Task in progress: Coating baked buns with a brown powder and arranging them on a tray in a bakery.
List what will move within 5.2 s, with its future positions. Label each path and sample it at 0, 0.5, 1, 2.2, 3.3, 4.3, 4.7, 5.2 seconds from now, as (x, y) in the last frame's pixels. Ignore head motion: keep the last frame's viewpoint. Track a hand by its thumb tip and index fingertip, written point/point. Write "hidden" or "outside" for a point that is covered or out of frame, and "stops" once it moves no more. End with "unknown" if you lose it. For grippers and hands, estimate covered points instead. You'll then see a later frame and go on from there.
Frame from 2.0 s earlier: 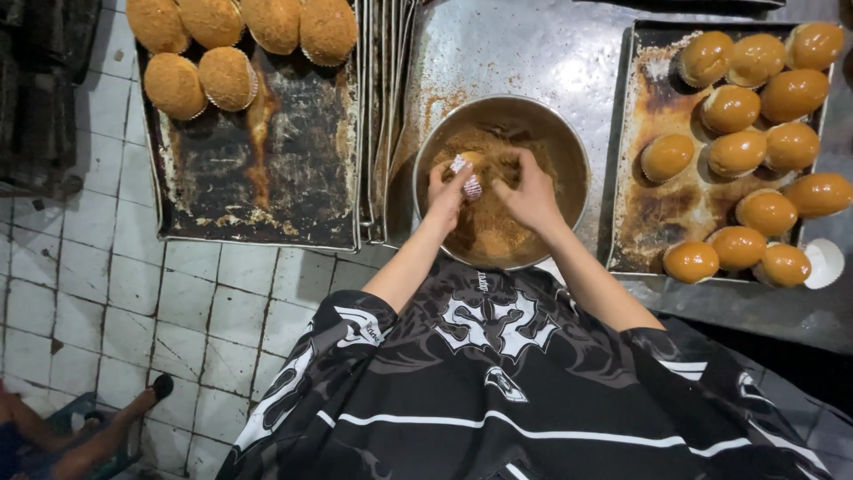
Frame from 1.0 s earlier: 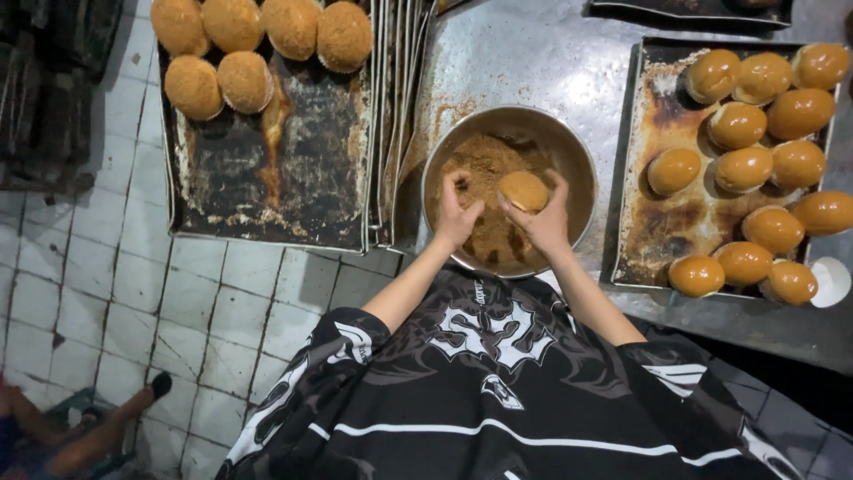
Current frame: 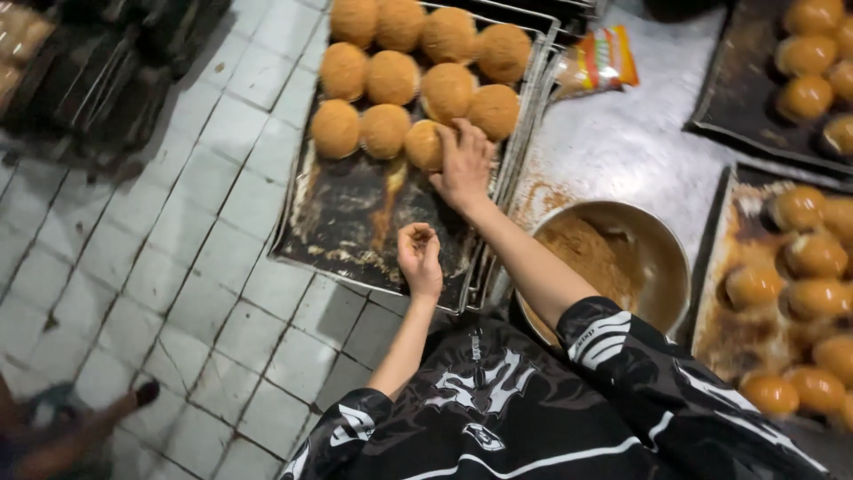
round bun in paper liner: (753, 287) (753, 287) (757, 290) (544, 277) (551, 280) (563, 280) (560, 273) (585, 267)
left hand: (435, 237)/(427, 230) (590, 266)/(596, 256) (655, 311)/(663, 307) (545, 257)/(557, 262) (554, 260)/(568, 263) (570, 261)/(584, 265) (567, 255)/(574, 256) (613, 287)/(597, 253)
right hand: (438, 177)/(439, 127) (636, 270)/(659, 254) (756, 311)/(820, 318) (566, 294)/(564, 264) (584, 310)/(587, 292) (616, 288)/(621, 256) (586, 330)/(583, 318) (630, 292)/(645, 276)

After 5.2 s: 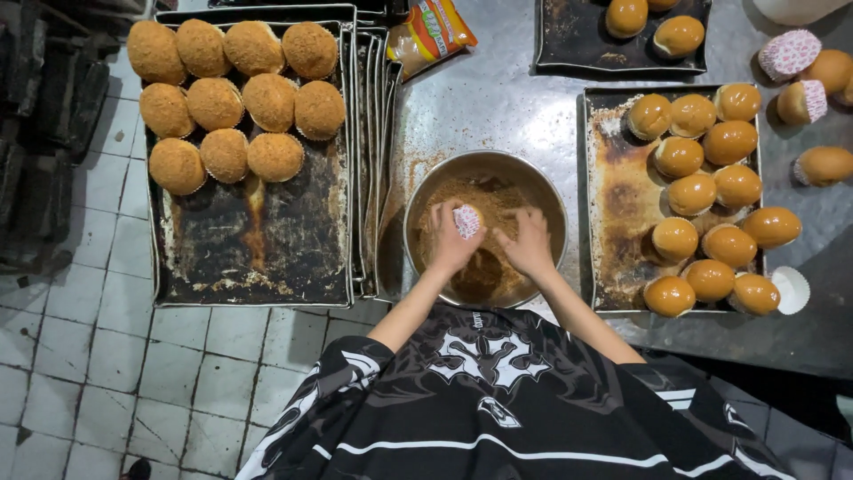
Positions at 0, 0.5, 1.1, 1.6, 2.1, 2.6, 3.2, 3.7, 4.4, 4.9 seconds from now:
round bun in paper liner: (465, 223) (504, 216) (341, 183) (316, 163) stops
round bun in paper liner: (669, 295) (669, 295) (669, 295) (669, 295) (669, 295) (666, 280) (436, 254) (444, 239) (450, 242) (458, 245)
left hand: (486, 234)/(463, 206) (488, 259)/(474, 214) (308, 197)/(303, 191) (300, 202)/(278, 190) (484, 235)/(487, 220) (502, 255)/(506, 240) (413, 233)/(435, 238) (425, 222)/(442, 225) (429, 222)/(448, 227) (449, 222)/(462, 225)
right hand: (493, 233)/(505, 215) (484, 232)/(530, 185) (319, 215)/(344, 144) (325, 196)/(330, 139) (616, 275)/(668, 261) (637, 281)/(711, 281) (450, 210)/(453, 191) (478, 247)/(483, 236) (479, 281)/(478, 260) (473, 231)/(465, 216)

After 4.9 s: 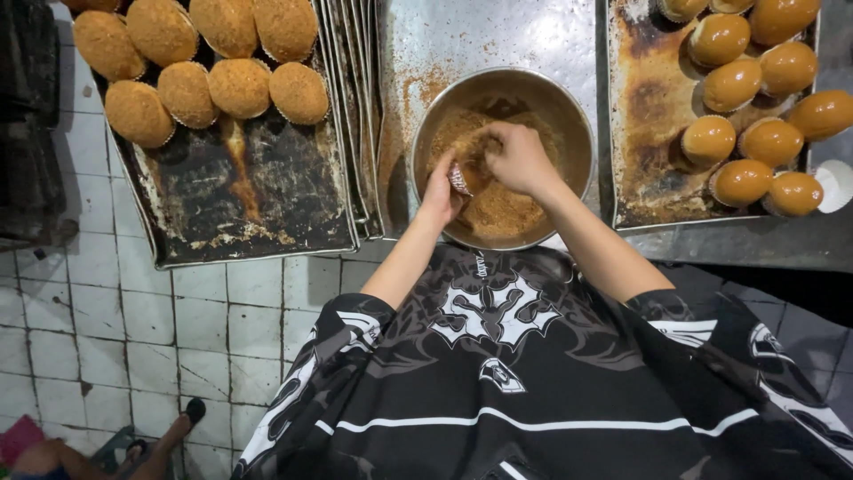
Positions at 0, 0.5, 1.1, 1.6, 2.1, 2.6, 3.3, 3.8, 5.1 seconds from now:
round bun in paper liner: (467, 173) (457, 169) (468, 165) (459, 170) (461, 170) (476, 167) (507, 169) (490, 170) (142, 172)
left hand: (455, 148)/(470, 149) (433, 149)/(458, 155) (442, 146)/(468, 155) (441, 151)/(464, 154) (440, 159)/(463, 168) (457, 158)/(471, 160) (462, 185)/(451, 152) (452, 178)/(439, 153) (349, 171)/(345, 163)
right hand: (484, 156)/(473, 139) (495, 203)/(490, 198) (495, 174)/(490, 136) (497, 186)/(485, 165) (509, 195)/(498, 180) (510, 168)/(498, 142) (499, 161)/(510, 163) (485, 166)/(516, 148) (427, 166)/(423, 138)

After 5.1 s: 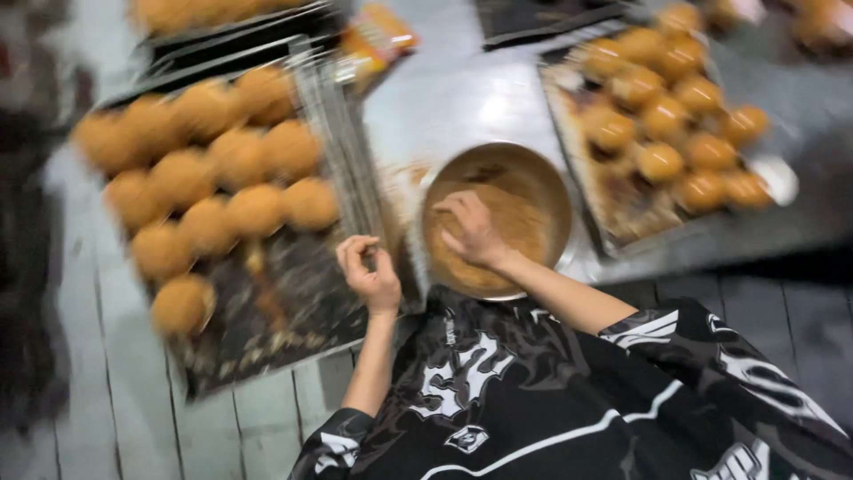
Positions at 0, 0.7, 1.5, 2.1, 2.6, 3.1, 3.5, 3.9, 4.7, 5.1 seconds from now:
round bun in paper liner: (658, 163) (673, 159) (476, 229) (461, 237) (466, 239) (471, 232) (467, 233) (465, 238) stops
left hand: (377, 250)/(375, 244) (512, 231)/(513, 220) (455, 219)/(474, 223) (440, 223)/(455, 227) (450, 223)/(461, 225) (457, 217)/(471, 217) (449, 218)/(468, 218) (448, 223)/(467, 224) (444, 234)/(460, 226) (453, 232)/(467, 224)
right hand: (442, 231)/(435, 208) (645, 169)/(705, 146) (478, 243)/(494, 191) (497, 236)/(495, 218) (508, 263)/(490, 234) (501, 233)/(488, 219) (494, 264)/(490, 234) (498, 237)/(498, 226) (506, 246)/(497, 240) (519, 205)/(496, 195)

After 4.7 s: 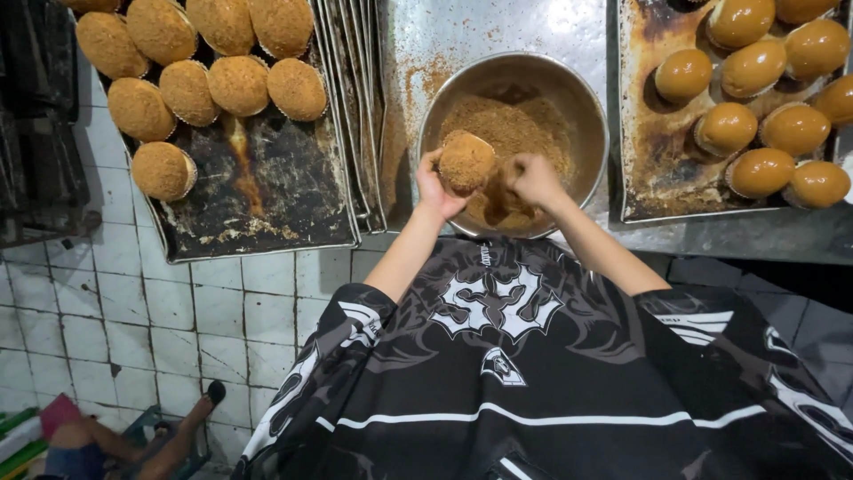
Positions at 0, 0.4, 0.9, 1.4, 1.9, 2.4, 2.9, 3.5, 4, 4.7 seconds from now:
round bun in paper liner: (467, 161) (470, 164) (478, 155) (530, 134) (522, 159) (336, 163) (203, 155) stops
round bun in paper liner: (726, 128) (726, 128) (726, 128) (726, 128) (726, 128) (726, 128) (726, 128) (726, 128) (746, 124) (548, 153)
left hand: (441, 151)/(462, 146) (451, 151)/(472, 145) (472, 145)/(462, 141) (491, 155)/(486, 146) (479, 163)/(477, 162) (306, 170)/(295, 156) (202, 188)/(173, 190) (483, 153)/(487, 132) (598, 177)/(606, 161) (512, 145)/(526, 154)
right hand: (509, 180)/(503, 170) (525, 137)/(502, 119) (505, 146)/(507, 144) (509, 161)/(556, 107) (519, 147)/(518, 157) (334, 206)/(303, 143) (222, 175)/(174, 121) (544, 171)/(545, 150) (715, 123)/(802, 123) (534, 186)/(589, 116)

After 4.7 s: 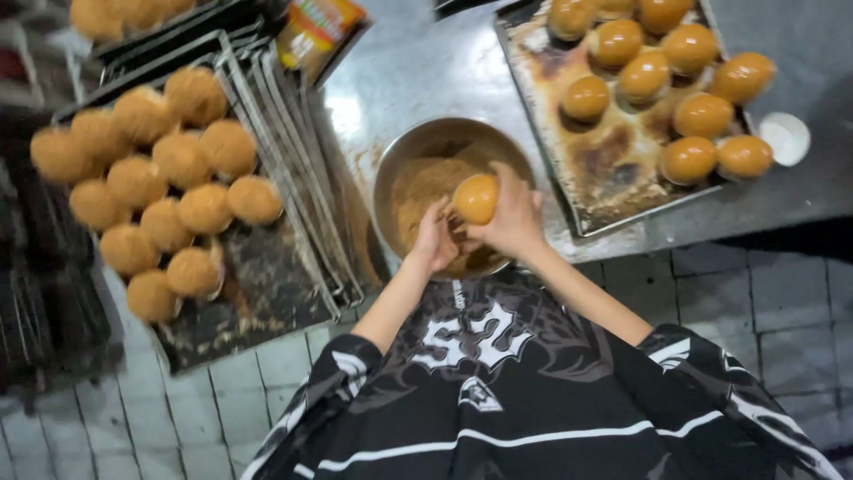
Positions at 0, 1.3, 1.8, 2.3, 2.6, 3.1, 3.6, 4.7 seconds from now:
round bun in paper liner: (476, 199) (424, 233) (414, 234) (417, 225) (411, 227) (416, 221) (430, 210) (307, 254)
left hand: (450, 198)/(468, 201) (401, 219)/(416, 219) (387, 230)/(403, 226) (391, 221)/(407, 216) (382, 225)/(402, 219) (385, 216)/(415, 213) (399, 212)/(409, 203) (268, 267)/(264, 252)
right hand: (469, 230)/(494, 162) (432, 198)/(420, 183) (441, 240)/(441, 228) (437, 222)/(429, 203) (450, 250)/(446, 246) (430, 229)/(421, 202) (411, 239)/(432, 174) (301, 291)/(271, 243)

